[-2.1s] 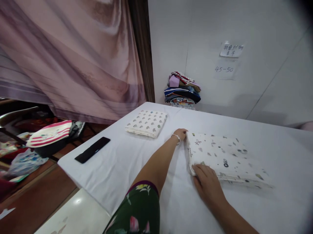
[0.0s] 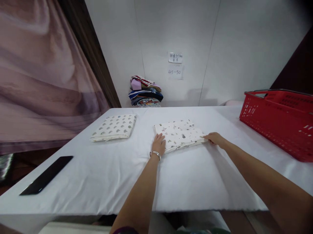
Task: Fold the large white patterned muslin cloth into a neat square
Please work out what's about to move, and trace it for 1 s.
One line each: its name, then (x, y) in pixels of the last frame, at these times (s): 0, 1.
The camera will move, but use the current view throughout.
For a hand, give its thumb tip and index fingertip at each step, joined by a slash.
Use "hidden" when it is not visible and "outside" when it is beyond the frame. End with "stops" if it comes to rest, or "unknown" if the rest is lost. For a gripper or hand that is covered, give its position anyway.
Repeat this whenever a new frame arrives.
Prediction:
left hand: (164, 141)/(165, 137) (170, 147)/(170, 144)

